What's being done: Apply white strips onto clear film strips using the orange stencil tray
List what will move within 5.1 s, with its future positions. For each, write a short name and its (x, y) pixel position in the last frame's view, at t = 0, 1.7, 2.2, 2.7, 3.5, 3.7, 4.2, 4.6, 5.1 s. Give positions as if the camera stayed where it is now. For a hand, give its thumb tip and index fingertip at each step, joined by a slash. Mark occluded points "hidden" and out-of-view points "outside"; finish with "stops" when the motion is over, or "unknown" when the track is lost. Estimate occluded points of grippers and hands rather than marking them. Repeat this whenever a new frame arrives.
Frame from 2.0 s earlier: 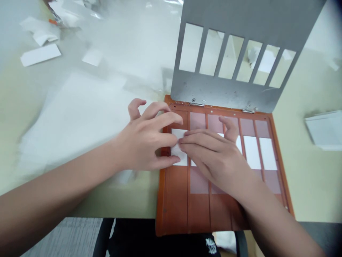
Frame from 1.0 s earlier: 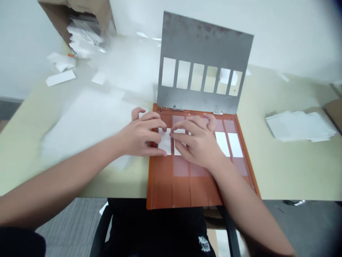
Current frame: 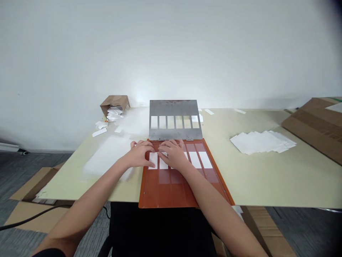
left hand: (155, 167)/(153, 155) (164, 146)/(157, 151) (159, 147)/(163, 149) (159, 149)/(163, 151) (161, 150)/(163, 154) (161, 149)/(163, 154) (161, 150)/(163, 154) (156, 149)/(165, 149) (166, 157)/(164, 152)
right hand: (159, 152)/(159, 152) (221, 133)/(222, 130) (165, 165)/(169, 155) (166, 166)/(170, 157) (166, 167)/(169, 159) stops

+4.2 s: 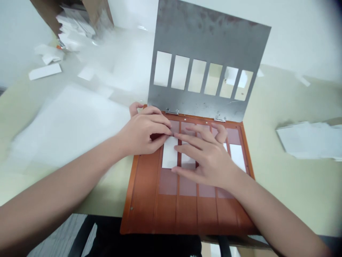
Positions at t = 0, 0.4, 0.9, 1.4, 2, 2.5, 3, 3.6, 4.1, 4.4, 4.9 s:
left hand: (165, 133)/(168, 139) (156, 129)/(173, 131) (172, 147)/(170, 136) (171, 145)/(168, 137) (171, 147)/(167, 137) (172, 147)/(168, 137) (172, 146)/(168, 138) (166, 140)/(165, 144) (173, 170)/(166, 145) stops
right hand: (173, 164)/(178, 153) (173, 164)/(178, 153) (172, 166)/(176, 151) (168, 190)/(173, 143) (180, 160)/(176, 170) (175, 159)/(171, 158) (182, 151)/(173, 153) (185, 152)/(171, 150) (182, 151)/(171, 143) (181, 150)/(171, 138) (180, 150)/(170, 139)

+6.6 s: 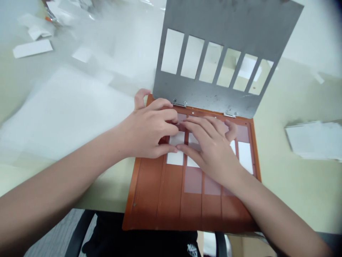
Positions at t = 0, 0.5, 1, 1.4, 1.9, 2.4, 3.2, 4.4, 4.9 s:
left hand: (180, 145)/(163, 141) (180, 143)/(173, 131) (179, 147)/(172, 132) (177, 146)/(172, 132) (176, 147)/(174, 133) (176, 144)/(173, 139) (177, 144)/(165, 143) (180, 148)/(161, 151) (178, 168)/(160, 152)
right hand: (179, 141)/(182, 127) (179, 143)/(181, 121) (184, 142)/(182, 126) (190, 142)/(184, 131) (190, 142)/(184, 148) (191, 145)/(180, 151) (192, 145)/(179, 151) (193, 145)/(180, 151) (186, 151)/(181, 153)

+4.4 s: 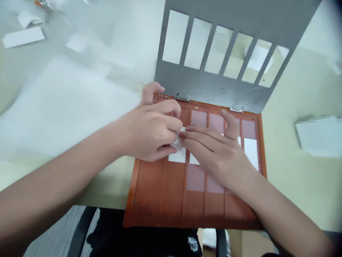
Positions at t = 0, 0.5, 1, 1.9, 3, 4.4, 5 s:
white strip with clear film wrap: (178, 145) (178, 145) (179, 146) (176, 143) (192, 142) hidden hidden
left hand: (182, 144)/(162, 147) (180, 166)/(160, 149) (183, 157)/(160, 145) (183, 164)/(180, 130) (201, 154)/(200, 137) (193, 130)/(199, 135) (183, 125)/(192, 130)
right hand: (196, 142)/(182, 147) (189, 147)/(183, 149) (187, 150)/(179, 147) (199, 144)/(191, 138) (201, 153)/(200, 149) (311, 123)/(313, 119) (202, 166)/(216, 147)

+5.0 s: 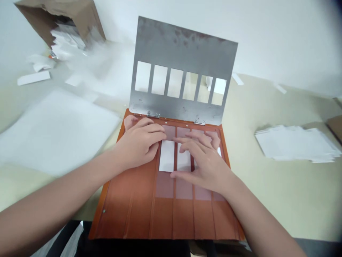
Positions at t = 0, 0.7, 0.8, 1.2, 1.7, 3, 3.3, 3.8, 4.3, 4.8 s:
left hand: (153, 138)/(163, 142) (155, 138)/(161, 144) (155, 139)/(161, 145) (160, 142)/(164, 148) (168, 148)/(161, 151) (164, 146)/(160, 148) (165, 146)/(160, 149) (164, 146)/(160, 149) (164, 146)/(161, 149) (168, 169)/(161, 150)
right hand: (170, 174)/(181, 156) (171, 171)/(183, 159) (171, 171)/(183, 159) (171, 170)/(182, 159) (170, 173)/(180, 156) (178, 162)/(171, 168) (174, 167)/(169, 169) (176, 162)/(167, 160) (176, 160)/(165, 154) (176, 158)/(163, 149)

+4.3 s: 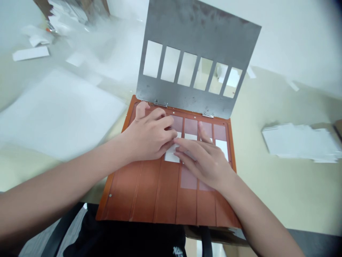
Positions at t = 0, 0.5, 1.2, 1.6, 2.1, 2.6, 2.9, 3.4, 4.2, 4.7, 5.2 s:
left hand: (171, 136)/(166, 139) (174, 159)/(167, 140) (173, 158)/(167, 142) (172, 156)/(166, 142) (170, 154)/(165, 142) (171, 153)/(168, 141) (170, 153)/(167, 142) (169, 146)/(165, 144) (169, 146)/(165, 143) (172, 150)/(170, 125) (173, 153)/(169, 134)
right hand: (183, 150)/(173, 144) (183, 149)/(171, 139) (183, 147)/(176, 136) (184, 147)/(175, 137) (181, 142)/(178, 140) (180, 142)/(178, 139) (180, 141)/(178, 139) (179, 142)/(178, 133) (179, 142)/(176, 128) (180, 142)/(176, 131) (180, 143)/(179, 134)

